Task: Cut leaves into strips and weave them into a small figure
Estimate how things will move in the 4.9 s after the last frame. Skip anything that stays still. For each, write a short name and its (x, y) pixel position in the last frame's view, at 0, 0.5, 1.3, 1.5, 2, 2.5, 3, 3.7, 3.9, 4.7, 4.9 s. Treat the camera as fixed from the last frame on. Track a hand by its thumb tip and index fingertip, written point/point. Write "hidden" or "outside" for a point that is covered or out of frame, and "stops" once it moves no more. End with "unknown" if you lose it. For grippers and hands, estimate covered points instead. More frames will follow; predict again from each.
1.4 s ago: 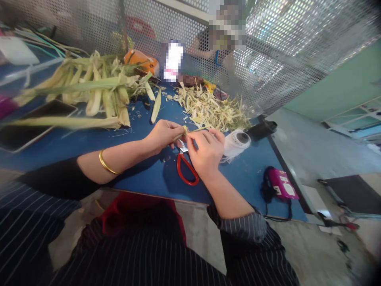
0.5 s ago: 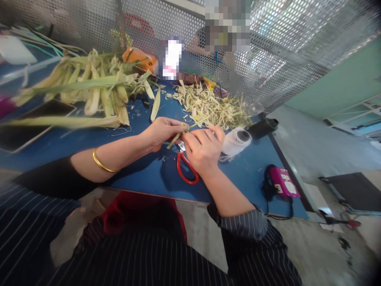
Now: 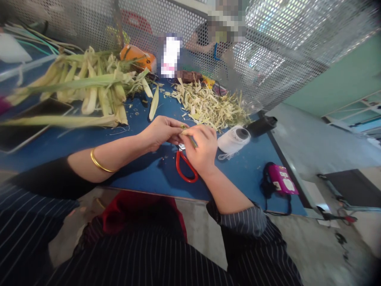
small woven leaf-strip figure: (185, 127) (187, 128) (180, 125) (186, 131) (188, 129) (185, 128) (186, 130) (186, 132) (186, 134) (187, 144) (189, 149)
left hand: (188, 133)/(191, 129) (191, 131)/(192, 129) (186, 130)/(183, 123) (189, 136)/(188, 132) (190, 134)/(189, 130) (187, 132)/(181, 126) (185, 136)/(183, 130) (187, 137)/(182, 131) (187, 139)/(183, 133) (184, 148)/(185, 150) (186, 155)/(182, 158)
right hand: (184, 135)/(183, 137) (191, 129)/(191, 135) (187, 133)/(184, 133) (191, 128)/(191, 131) (193, 128)/(194, 128) (195, 124)/(193, 126) (190, 131)/(189, 134) (190, 133)/(191, 138) (190, 133)/(191, 139) (188, 134)/(189, 137) (190, 130)/(192, 135)

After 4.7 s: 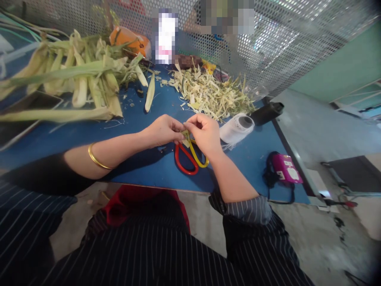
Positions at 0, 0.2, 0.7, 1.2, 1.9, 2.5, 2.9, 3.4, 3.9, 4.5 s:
small woven leaf-strip figure: (186, 135) (188, 140) (191, 140) (184, 121) (178, 111) (183, 110) (180, 109) (184, 116) (182, 111) (180, 124)
left hand: (183, 139)/(184, 142) (184, 146)/(180, 150) (194, 143)/(185, 148) (189, 125)/(179, 133) (185, 108)/(180, 114) (190, 114)/(185, 106) (185, 112)/(183, 107) (190, 120)/(186, 122) (187, 112)/(183, 118) (189, 121)/(180, 130)
right hand: (186, 124)/(187, 128) (188, 120)/(190, 126) (189, 117)/(190, 123) (191, 114)/(191, 120) (188, 118)/(188, 126) (179, 128)/(178, 138) (189, 115)/(189, 129) (185, 120)/(184, 129) (188, 120)/(188, 131) (185, 121)/(187, 125)

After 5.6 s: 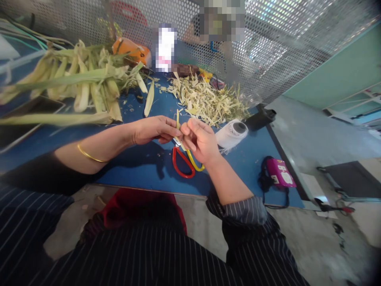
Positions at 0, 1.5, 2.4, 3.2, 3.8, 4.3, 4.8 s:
small woven leaf-strip figure: (179, 130) (185, 141) (180, 117) (180, 121) (180, 122) stops
left hand: (186, 135)/(178, 139) (188, 140)/(184, 147) (182, 122)/(184, 122) (182, 125)/(183, 121) (185, 125)/(180, 131) (186, 122)/(174, 132) (183, 128)/(180, 130)
right hand: (191, 118)/(191, 134) (193, 118)/(190, 124) (176, 134)/(173, 129) (171, 138)/(171, 139) (179, 131)/(181, 141) (181, 129)/(186, 141) (177, 133)/(176, 141)

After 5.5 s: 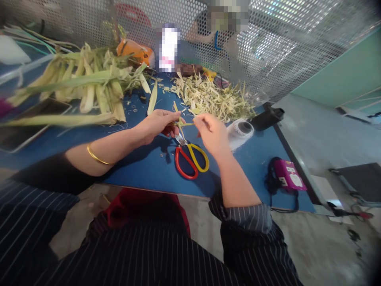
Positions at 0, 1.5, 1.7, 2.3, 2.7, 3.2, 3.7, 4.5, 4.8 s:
small woven leaf-strip figure: (180, 122) (185, 138) (185, 141) (184, 128) (186, 139) (182, 114) (182, 117) (182, 122) (181, 126)
left hand: (184, 116)/(184, 125) (188, 141)/(180, 147) (186, 144)/(181, 150) (187, 125)/(183, 134) (191, 140)/(182, 148) (184, 119)/(188, 112) (185, 123)/(187, 115) (187, 124)/(183, 127) (186, 128)/(185, 126)
right hand: (195, 120)/(195, 125) (185, 127)/(189, 131) (186, 128)/(190, 132) (193, 119)/(191, 123) (191, 123)/(192, 130) (190, 121)/(189, 131) (181, 131)/(180, 140) (183, 130)/(185, 136) (179, 136)/(180, 140)

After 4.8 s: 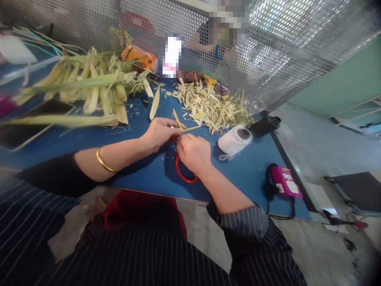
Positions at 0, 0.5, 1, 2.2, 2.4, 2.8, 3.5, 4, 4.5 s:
small woven leaf-strip figure: (183, 130) (182, 127) (182, 133) (184, 135) (183, 129) (183, 129) (183, 128) (181, 127) (181, 122)
left hand: (187, 132)/(186, 130) (185, 125)/(186, 126) (186, 137)/(181, 143) (186, 128)/(183, 131) (185, 123)/(184, 125) (181, 121)/(180, 124) (185, 121)/(181, 126) (186, 125)/(181, 132) (184, 119)/(184, 123)
right hand: (180, 140)/(181, 144) (201, 122)/(199, 131) (189, 130)/(190, 136) (191, 127)/(192, 130) (193, 123)/(193, 131) (186, 132)/(187, 138) (185, 132)/(185, 136) (185, 134)/(186, 141) (194, 125)/(191, 125)

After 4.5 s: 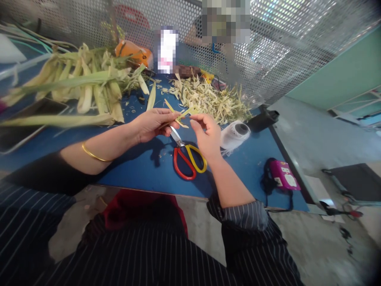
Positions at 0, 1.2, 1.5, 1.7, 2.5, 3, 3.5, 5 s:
small woven leaf-strip figure: (178, 118) (185, 116) (182, 119) (181, 120) (183, 120) (182, 117) (181, 118) (180, 125)
left hand: (181, 115)/(180, 119) (178, 123)/(187, 120) (186, 125)/(187, 127) (185, 127)/(187, 128) (189, 124)/(191, 126) (186, 125)/(186, 119) (188, 124)/(186, 125) (184, 126)/(183, 130)
right hand: (191, 122)/(188, 122) (187, 124)/(185, 133) (182, 125)/(180, 133) (180, 127)/(179, 138) (185, 124)/(181, 133) (186, 124)/(185, 137) (185, 128)/(186, 142) (186, 128)/(187, 136)

